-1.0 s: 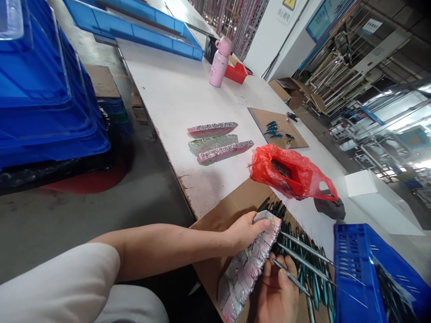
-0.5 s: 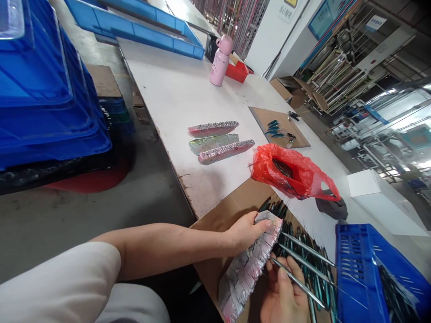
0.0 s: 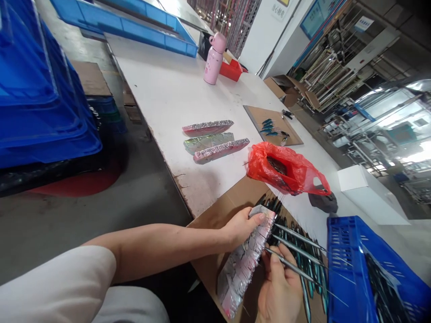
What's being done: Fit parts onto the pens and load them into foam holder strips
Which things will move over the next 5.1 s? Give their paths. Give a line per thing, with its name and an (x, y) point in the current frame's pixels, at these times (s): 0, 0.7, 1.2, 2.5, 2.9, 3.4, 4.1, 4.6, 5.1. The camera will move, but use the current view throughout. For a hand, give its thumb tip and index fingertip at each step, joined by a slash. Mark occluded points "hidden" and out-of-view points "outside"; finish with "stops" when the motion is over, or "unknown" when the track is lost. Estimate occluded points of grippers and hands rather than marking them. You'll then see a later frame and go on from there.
teal metallic pen: (291, 266) (290, 248) (289, 253) (289, 262) stops
teal metallic pen: hidden (309, 293) (274, 284) (281, 279) (284, 285) (282, 280) (289, 288) (280, 278) (279, 276)
right hand: (276, 251)/(279, 247) (310, 308)/(311, 300) (261, 281)/(262, 276) (273, 273)/(276, 269) (274, 276)/(278, 270) (274, 274)/(277, 269) (276, 278)/(278, 270) (273, 273)/(275, 268) (272, 274)/(273, 267)

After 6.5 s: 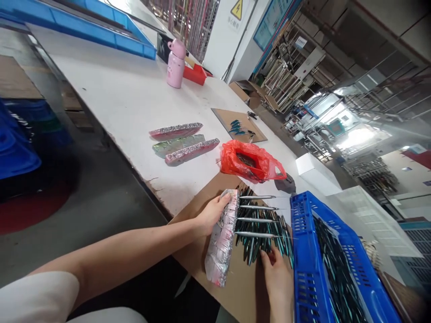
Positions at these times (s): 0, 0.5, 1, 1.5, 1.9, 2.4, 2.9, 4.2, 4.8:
teal metallic pen: (256, 234) (256, 238) (256, 239) (255, 242) (255, 242) (255, 244) (254, 241) stops
teal metallic pen: hidden (279, 263) (268, 261) (255, 259) (253, 258) (251, 254) (252, 253) (255, 257) (254, 257)
right hand: (264, 251)/(269, 248) (275, 268)/(279, 272) unknown

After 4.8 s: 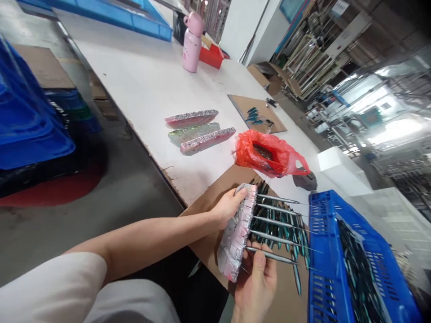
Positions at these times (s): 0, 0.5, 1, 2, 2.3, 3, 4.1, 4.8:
foil-wrapped foam holder strip: (238, 232) (237, 230) (240, 222) stops
teal metallic pen: (274, 223) (273, 217) (271, 205) (269, 207) stops
teal metallic pen: (273, 238) (272, 232) (271, 218) (271, 221) stops
teal metallic pen: (271, 256) (271, 248) (272, 232) stops
teal metallic pen: (297, 276) (297, 264) (291, 262) (276, 259) (275, 258) (276, 260) (276, 264) (272, 257)
left hand: (248, 189)/(251, 193) (247, 188)/(250, 193) (242, 182)/(243, 185) stops
right hand: (261, 252)/(262, 246) (300, 273)/(306, 272) unknown

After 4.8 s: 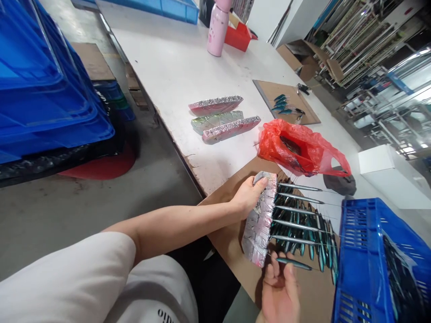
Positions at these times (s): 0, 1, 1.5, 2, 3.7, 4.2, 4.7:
foil-wrapped foam holder strip: (260, 219) (260, 220) (260, 219) (259, 219) outside hidden hidden
teal metallic pen: (295, 210) (295, 211) (295, 211) (294, 212) outside hidden hidden
teal metallic pen: (294, 263) (301, 278) (296, 266) (295, 268) hidden hidden hidden
right hand: (289, 264)/(289, 257) (290, 270)/(296, 264) (289, 265)/(291, 258) (282, 262)/(286, 256) unknown

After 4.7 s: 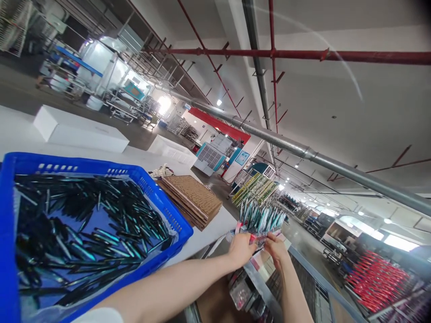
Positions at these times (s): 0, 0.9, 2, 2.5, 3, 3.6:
left hand: (254, 245)/(252, 246) (257, 248)/(253, 245) (252, 249)/(248, 244) (253, 251)/(245, 244) stops

